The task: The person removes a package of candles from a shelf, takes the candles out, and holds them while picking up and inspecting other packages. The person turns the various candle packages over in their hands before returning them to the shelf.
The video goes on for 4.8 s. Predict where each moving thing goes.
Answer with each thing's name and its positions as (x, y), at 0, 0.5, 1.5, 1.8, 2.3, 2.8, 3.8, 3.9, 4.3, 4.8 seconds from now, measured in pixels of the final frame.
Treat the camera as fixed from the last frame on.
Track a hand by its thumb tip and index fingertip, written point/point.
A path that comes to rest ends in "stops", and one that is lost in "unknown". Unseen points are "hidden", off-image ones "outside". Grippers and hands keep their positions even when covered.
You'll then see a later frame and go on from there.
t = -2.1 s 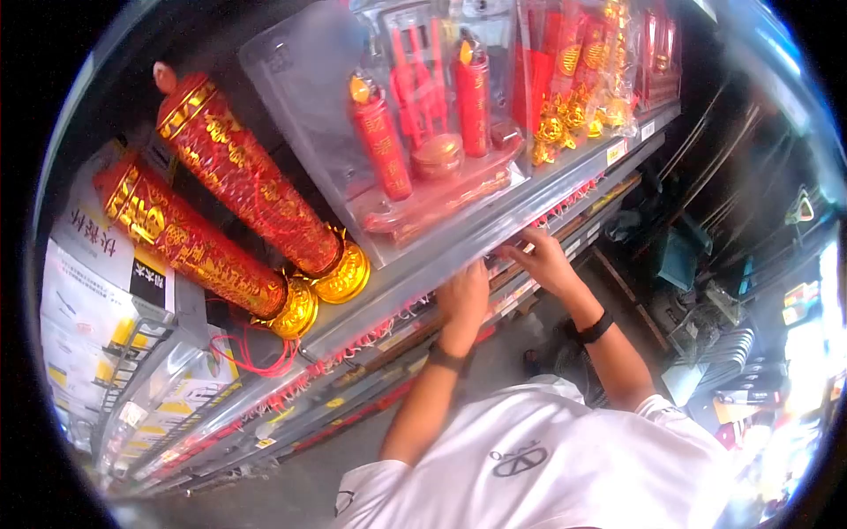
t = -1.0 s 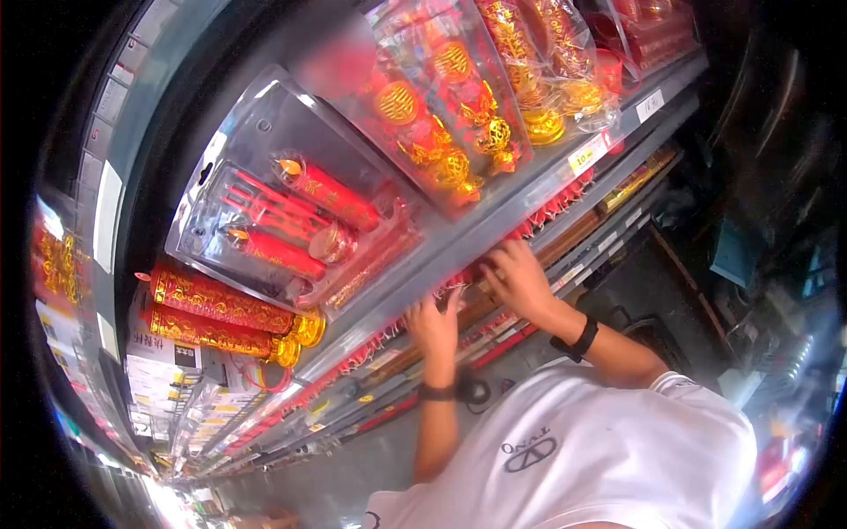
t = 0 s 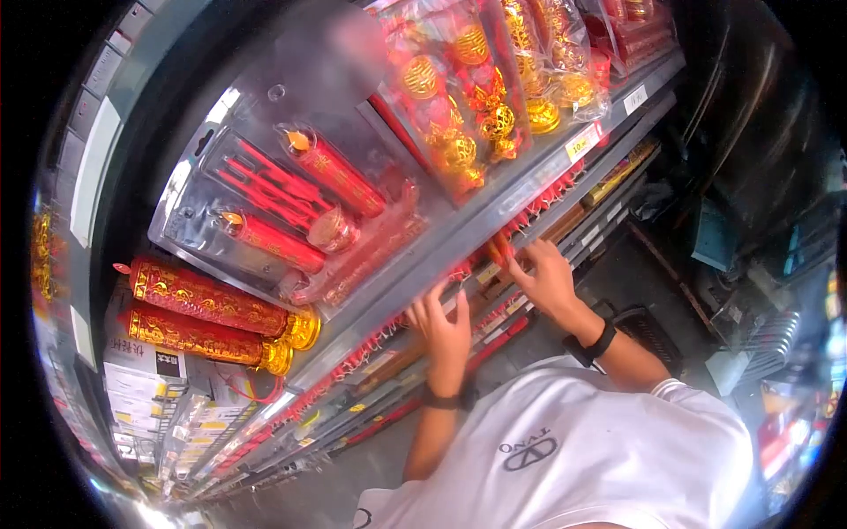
red and gold candle pack: (502, 251) (501, 271) (459, 342) (462, 341) (463, 339) (468, 334) (467, 329) (468, 329) (466, 326) (467, 339)
red and gold candle pack: hidden hidden hidden hidden hidden (518, 239) (515, 279) (508, 292) (493, 312) (479, 313)
left hand: (464, 294)/(441, 282) (501, 284)/(510, 285) (464, 358)/(464, 351) (466, 357)/(467, 349) (466, 356)/(468, 345) (472, 351)/(472, 340) stops
right hand: (512, 260)/(523, 262) (517, 310)/(523, 306) (506, 237)/(527, 214) (507, 236)/(525, 216) (509, 239)/(528, 220) (514, 254)/(526, 225) (531, 295)/(524, 293) (524, 306)/(517, 303) (506, 332)/(507, 317) (491, 347)/(491, 306)

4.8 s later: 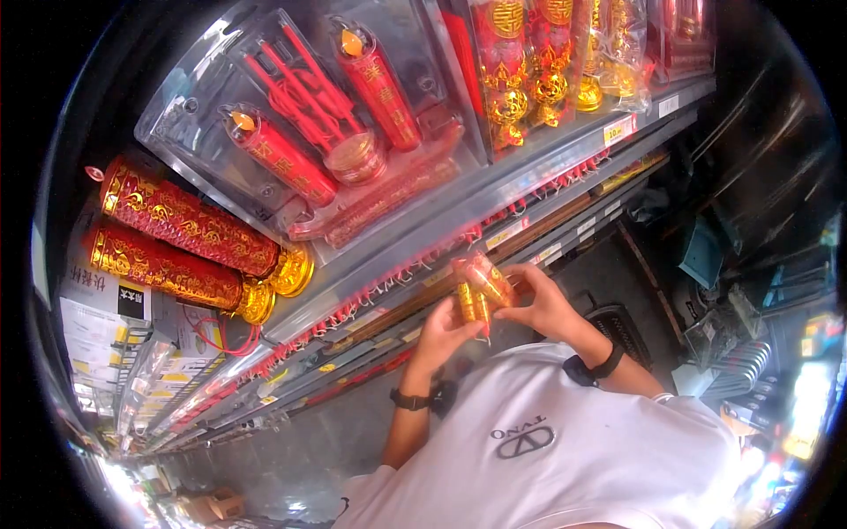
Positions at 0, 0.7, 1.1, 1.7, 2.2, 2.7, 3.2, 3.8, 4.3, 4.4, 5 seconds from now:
red and gold candle pack: (472, 304) (450, 305) (461, 332) (459, 325) (462, 320) (470, 295) (468, 291) (467, 288) (469, 286) (469, 286) (478, 288)
red and gold candle pack: (490, 279) (499, 282) (522, 287) (513, 274) (504, 268) (512, 272) (516, 259) (511, 262) (520, 256) (520, 256) (512, 284)
left hand: (480, 323)/(476, 299) (474, 320)/(465, 297) (460, 314)/(446, 317) (447, 310)/(445, 311) (476, 320)/(465, 307) (482, 325)/(473, 299) (474, 317)/(470, 299) (464, 309)/(468, 289) (447, 300)/(466, 288) (444, 300)/(465, 287) (470, 312)/(468, 287)
right hand: (498, 317)/(503, 273) (511, 318)/(495, 289) (513, 322)/(503, 284) (531, 279)/(535, 259) (521, 293)/(514, 271) (531, 276)/(516, 277) (529, 277)/(517, 261) (517, 293)/(514, 270) (527, 282)/(535, 252) (527, 280)/(536, 252) (516, 298)/(507, 290)

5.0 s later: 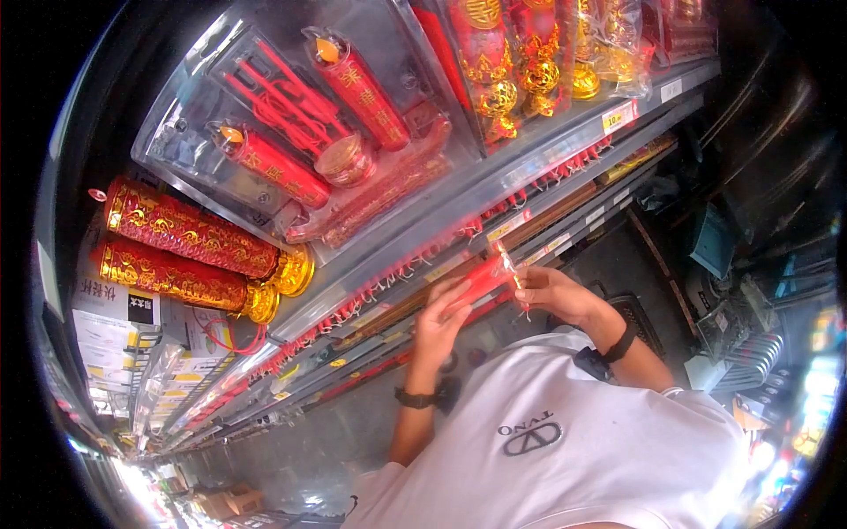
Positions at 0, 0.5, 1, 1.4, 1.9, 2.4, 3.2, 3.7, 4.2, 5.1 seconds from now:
red and gold candle pack: (478, 283) (475, 287) (460, 283) (476, 281) (487, 304) (481, 286) (520, 250) (504, 216) (502, 212) hidden
red and gold candle pack: (512, 278) (509, 282) (513, 263) (506, 273) (496, 271) (521, 258) (550, 243) (563, 236) (560, 244) (488, 222)
left hand: (470, 308)/(468, 282) (461, 300)/(470, 295) (468, 305)/(460, 289) (473, 304)/(462, 291) (473, 306)/(467, 289) (473, 307)/(472, 295) (533, 274)/(522, 255) (489, 217)/(498, 215) (507, 240)/(493, 231) (466, 237)/(451, 224)
right hand: (516, 292)/(508, 284) (516, 297)/(501, 287) (523, 275)/(507, 275) (518, 291)/(503, 284) (510, 309)/(504, 277) (527, 290)/(532, 253) (553, 270)/(561, 243) (570, 259)/(573, 236) (568, 263)/(567, 249) (482, 227)/(492, 189)

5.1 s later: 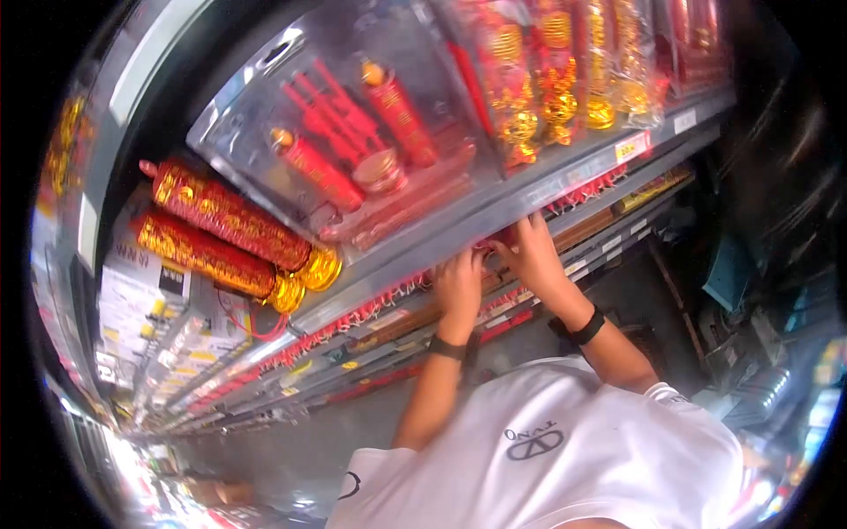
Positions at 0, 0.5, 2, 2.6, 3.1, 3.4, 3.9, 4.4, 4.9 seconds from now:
red candle pack with gold lettering: hidden hidden hidden hidden hidden (602, 194) (602, 205) (598, 237) (561, 349)
red and gold candle pack: hidden hidden hidden hidden hidden hidden hidden (538, 230) (476, 337)
left hand: (484, 252)/(471, 239) (482, 250)/(472, 241) (489, 247)/(471, 234) (485, 255)/(470, 235) (496, 256)/(484, 238) (558, 228)/(547, 208) (562, 199)/(540, 192) (534, 245)/(535, 237) (480, 372)/(478, 346)
right hand: (498, 243)/(510, 209) (498, 241)/(502, 224) (570, 183)/(561, 212) (570, 196)/(605, 179) (584, 196)/(606, 180) (599, 215)/(616, 193) (605, 227)/(610, 215) (604, 254)/(601, 246) (595, 369)/(585, 333)

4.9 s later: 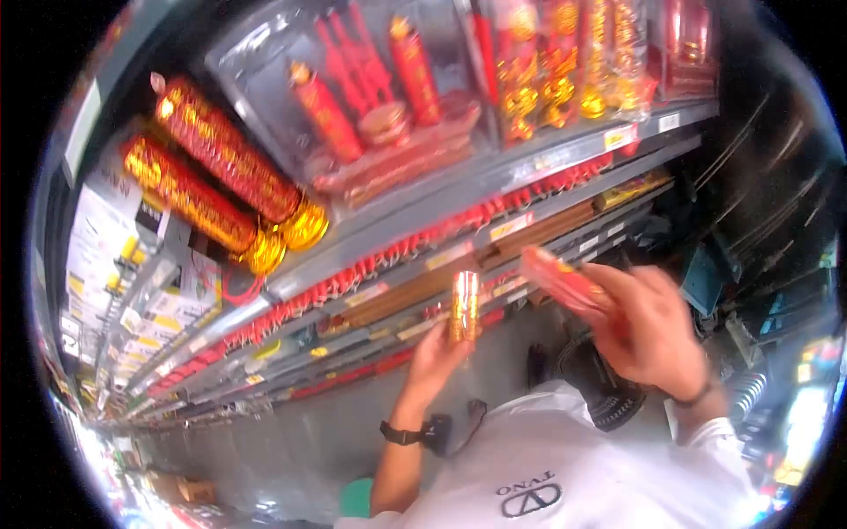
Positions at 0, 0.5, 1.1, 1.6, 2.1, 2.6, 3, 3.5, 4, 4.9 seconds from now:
red candle pack with gold lettering: (572, 288) (580, 369) (669, 347) (698, 387) (574, 352) (498, 327) (483, 344) (480, 360) (523, 335) (543, 318)
red and gold candle pack: (464, 307) (408, 347) (452, 321) (470, 323) (470, 328) (469, 334) (468, 314) (463, 323) (462, 347) (495, 356)
left hand: (469, 342)/(465, 318) (418, 377)/(416, 357) (462, 353)/(452, 329) (484, 357)/(474, 334) (478, 372)/(460, 341) (490, 371)/(470, 333) (482, 373)/(464, 333) (458, 372)/(456, 339) (462, 371)/(467, 341) (484, 387)/(491, 349)
right hand: (605, 314)/(599, 265) (643, 458)/(636, 476) (695, 386)/(715, 390) (725, 361)/(751, 354) (686, 366)/(710, 339) (532, 343)/(522, 330) (523, 368)/(507, 357) (511, 378)/(500, 350) (537, 367)/(509, 351) (549, 348)/(565, 312)

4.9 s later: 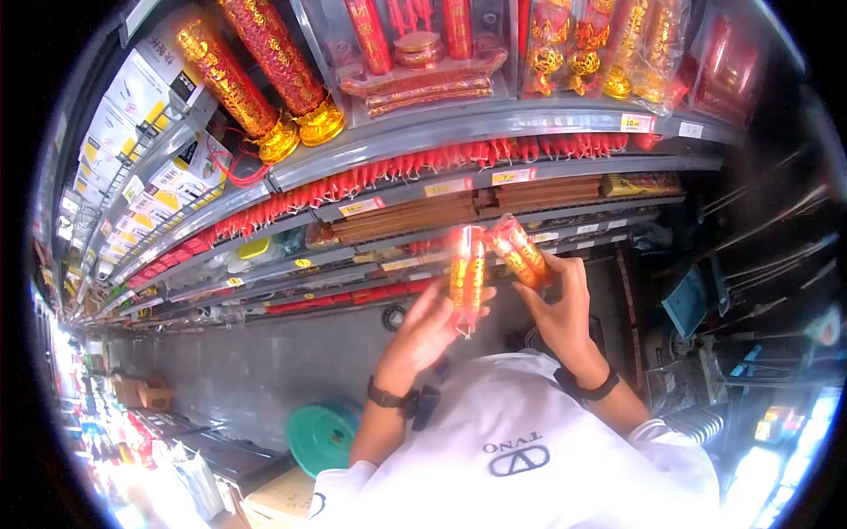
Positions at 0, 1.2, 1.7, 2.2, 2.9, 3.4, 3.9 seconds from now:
red candle pack with gold lettering: (521, 254) (514, 263) (493, 275) (501, 268) (493, 279) stops
red and gold candle pack: (466, 275) (452, 274) (468, 281) (479, 281) (464, 290) (459, 287) (448, 282)
left hand: (448, 301)/(465, 271) (452, 300)/(455, 275) (468, 304)/(458, 279) (474, 312)/(465, 286) (463, 309)/(461, 286) (458, 315)/(455, 287) (453, 306)/(446, 286)
right hand: (521, 287)/(543, 252) (515, 297)/(503, 273) (495, 317)/(499, 287) (507, 299)/(506, 278) (516, 305)/(521, 268) (499, 324)/(499, 289) (497, 320)/(490, 300)

